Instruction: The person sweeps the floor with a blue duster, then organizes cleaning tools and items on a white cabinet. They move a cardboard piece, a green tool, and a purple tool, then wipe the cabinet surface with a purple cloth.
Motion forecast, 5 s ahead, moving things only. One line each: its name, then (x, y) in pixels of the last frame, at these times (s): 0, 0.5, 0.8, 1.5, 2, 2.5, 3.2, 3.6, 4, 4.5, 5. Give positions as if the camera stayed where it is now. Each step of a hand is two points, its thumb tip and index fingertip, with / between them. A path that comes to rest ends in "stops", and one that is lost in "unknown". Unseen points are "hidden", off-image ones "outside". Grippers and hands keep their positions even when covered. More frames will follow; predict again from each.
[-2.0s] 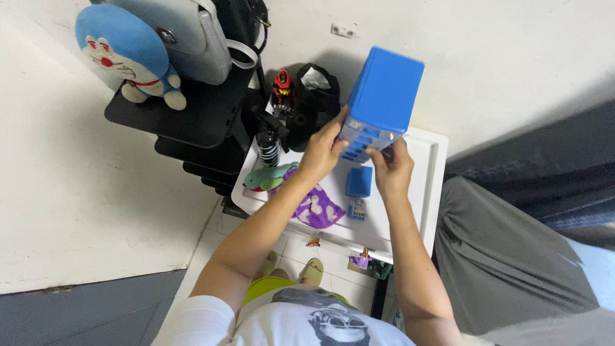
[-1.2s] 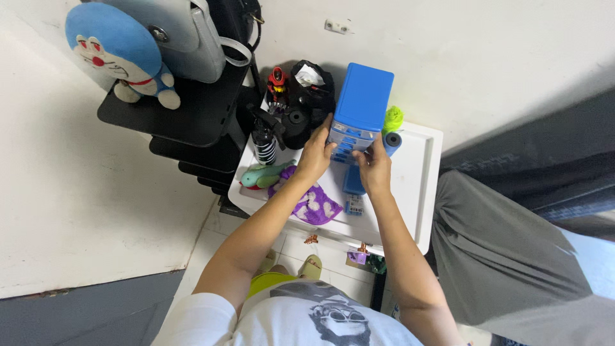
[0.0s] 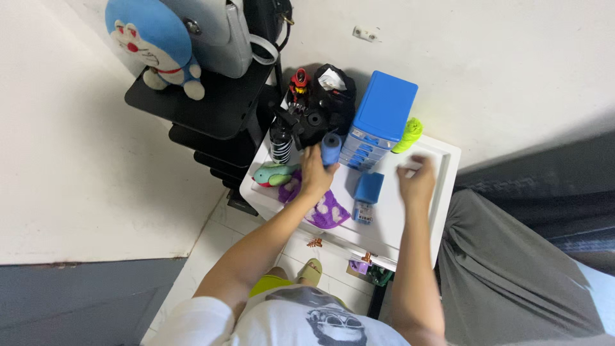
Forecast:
blue thread spool: (331, 149) (338, 135) (341, 124) stops
neon yellow yarn spool: (408, 136) (414, 142) (399, 172) (318, 146) (326, 141) (332, 144) stops
small blue box: (369, 187) (369, 187) (369, 187) (369, 187) (369, 187) (365, 182) (419, 199) (421, 191) (422, 199) (359, 184) (283, 154)
black striped spray bottle: (281, 141) (281, 141) (281, 141) (278, 140) (286, 137) (288, 140) (288, 140) (288, 140) (293, 131) (273, 175) (262, 232)
left hand: (338, 166)/(322, 143) (338, 151)/(324, 143) (334, 152)/(335, 144) (295, 162)/(266, 141) (290, 158)/(269, 131) (281, 216)/(283, 202) (373, 229)/(381, 209) (351, 211)/(351, 197) (316, 147)/(291, 126) (301, 196)/(283, 169) (273, 244)/(269, 232)
right hand: (394, 168)/(410, 156) (402, 148)/(419, 134) (385, 181)/(405, 161) (317, 161)/(332, 152) (318, 156)/(332, 155) (358, 188)/(380, 173) (413, 206)/(424, 186) (415, 199)/(421, 178) (415, 210)/(423, 187) (360, 200)/(355, 180) (297, 163)/(285, 153)

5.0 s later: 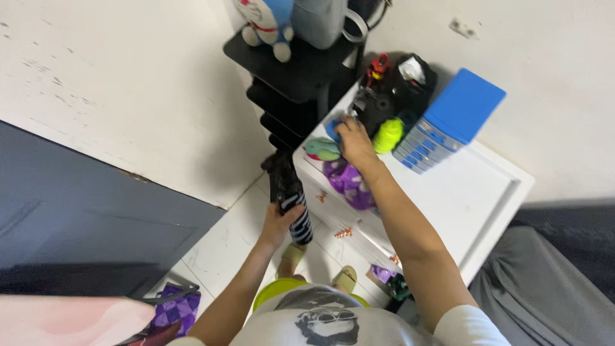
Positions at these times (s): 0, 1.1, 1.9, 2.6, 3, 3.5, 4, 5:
pack of batteries: (388, 208) (388, 208) (388, 208) (388, 208) (388, 208) (367, 155) (353, 143) (302, 55)
black striped spray bottle: (291, 200) (430, 293) (437, 289) (433, 286) (440, 284) (482, 220) (491, 154) (477, 135)
purple patterned cloth: (350, 184) (349, 177) (412, 243) (358, 183) (402, 210) (397, 204) (397, 204) (405, 209)
left hand: (300, 207)/(300, 197) (372, 202)/(372, 183) (413, 238)/(420, 220) (371, 204)/(384, 185) (395, 193)/(399, 181) (368, 168)/(362, 149) (363, 147)/(350, 121) (406, 216)/(408, 188)
right hand: (344, 142)/(337, 130) (444, 258)/(450, 249) (451, 253)/(452, 249) (443, 250)/(447, 245) (450, 250)/(455, 243) (491, 197)/(514, 184) (486, 141)/(514, 131) (476, 143)/(510, 130)

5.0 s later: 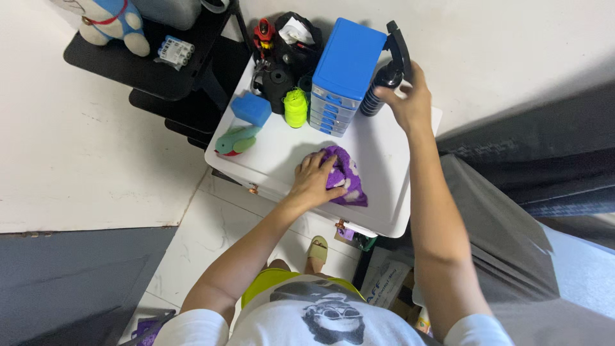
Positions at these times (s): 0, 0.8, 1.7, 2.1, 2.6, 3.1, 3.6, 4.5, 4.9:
purple patterned cloth: (340, 176) (372, 203) (405, 182) (406, 181) (394, 196) (378, 185) (387, 154) (402, 142) (404, 165)
left hand: (340, 184)/(333, 156) (365, 190)/(361, 177) (347, 186)/(336, 164) (347, 183)/(336, 163) (348, 182)/(337, 162) (345, 187)/(332, 152) (343, 185)/(327, 150) (348, 184)/(328, 151) (347, 183)/(328, 151)
right hand: (378, 92)/(404, 69) (393, 204)/(394, 198) (391, 170)/(388, 157) (394, 170)/(388, 160) (379, 180)/(373, 168) (361, 175)/(355, 166) (374, 144)/(368, 133) (401, 127)/(414, 125) (409, 143)/(409, 135)

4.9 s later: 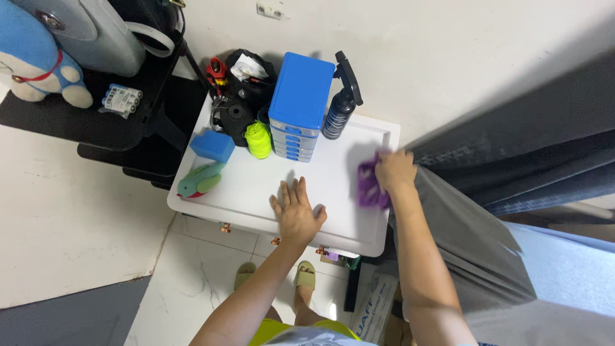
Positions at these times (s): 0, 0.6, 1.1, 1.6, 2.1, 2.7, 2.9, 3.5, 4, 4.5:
purple patterned cloth: (377, 183) (383, 183) (379, 213) (388, 267) (329, 249) (318, 240) (264, 223) (343, 226) (354, 219) (361, 213)
left hand: (322, 209)/(298, 179) (322, 210)/(298, 180) (323, 213)/(299, 184) (316, 210)/(296, 183) (285, 209)/(281, 189) (226, 219)/(209, 199) (225, 218)/(205, 199) (224, 216)/(205, 201) (224, 218)/(210, 204) (231, 221)/(217, 203)
right hand: (377, 162)/(376, 153) (399, 174)/(398, 169) (394, 207)/(387, 189) (375, 259)/(373, 244) (300, 226)/(301, 220) (283, 231)/(296, 220) (231, 215)/(228, 207) (335, 209)/(332, 195) (346, 187)/(348, 181) (358, 183)/(359, 171)

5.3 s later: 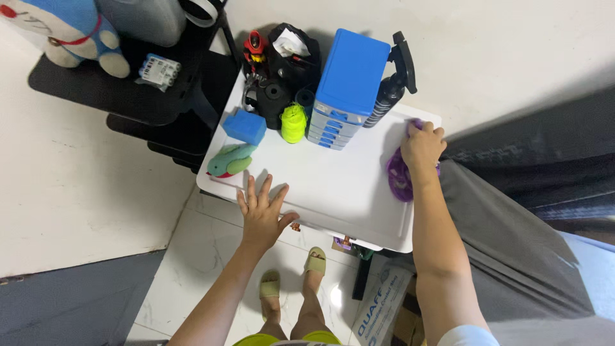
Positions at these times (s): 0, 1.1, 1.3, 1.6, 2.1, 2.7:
purple patterned cloth: (406, 168) (341, 193) (328, 198) (383, 247) (329, 246) (403, 277)
left hand: (299, 217)/(287, 189) (302, 217)/(267, 184) (300, 219)/(264, 184) (296, 217)/(265, 185) (283, 215)/(265, 185) (286, 229)/(274, 198)
right hand: (406, 140)/(408, 129) (316, 182)/(307, 171) (289, 204)/(277, 198) (365, 229)/(347, 219) (325, 238)/(325, 218) (403, 274)/(406, 250)

